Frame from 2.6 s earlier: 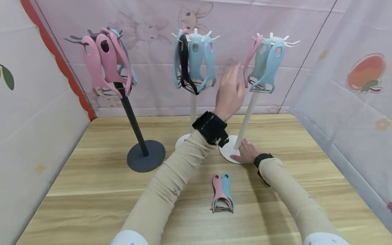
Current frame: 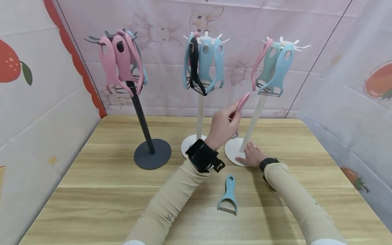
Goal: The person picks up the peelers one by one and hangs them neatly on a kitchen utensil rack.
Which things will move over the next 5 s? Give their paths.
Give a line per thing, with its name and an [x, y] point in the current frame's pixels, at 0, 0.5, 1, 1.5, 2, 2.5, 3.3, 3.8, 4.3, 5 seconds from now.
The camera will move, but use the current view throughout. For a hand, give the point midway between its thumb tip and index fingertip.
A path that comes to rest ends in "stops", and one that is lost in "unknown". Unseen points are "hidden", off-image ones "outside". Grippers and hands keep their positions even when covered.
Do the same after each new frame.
pink peeler: [239, 109] [244, 67] [252, 50] [260, 46] [262, 55] [259, 64] stops
light blue peeler: [229, 194] [229, 194] [229, 194] [229, 194] [229, 194] [229, 194] [229, 194] [227, 194] [234, 195] [264, 142]
left hand: [238, 105] [239, 67] [247, 52] [252, 48] [255, 56] [240, 76] [229, 148] [228, 156] stops
right hand: [237, 151] [238, 151] [237, 151] [237, 152] [238, 152] [237, 152] [243, 167] [222, 188] [231, 193] [261, 145]

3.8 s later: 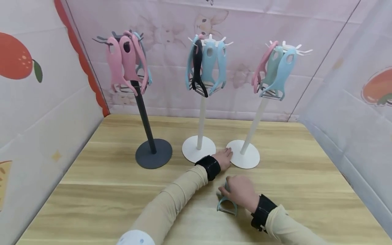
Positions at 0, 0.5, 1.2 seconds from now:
light blue peeler: [227, 195] [235, 196] [265, 144]
right hand: [222, 189] [231, 194] [262, 147]

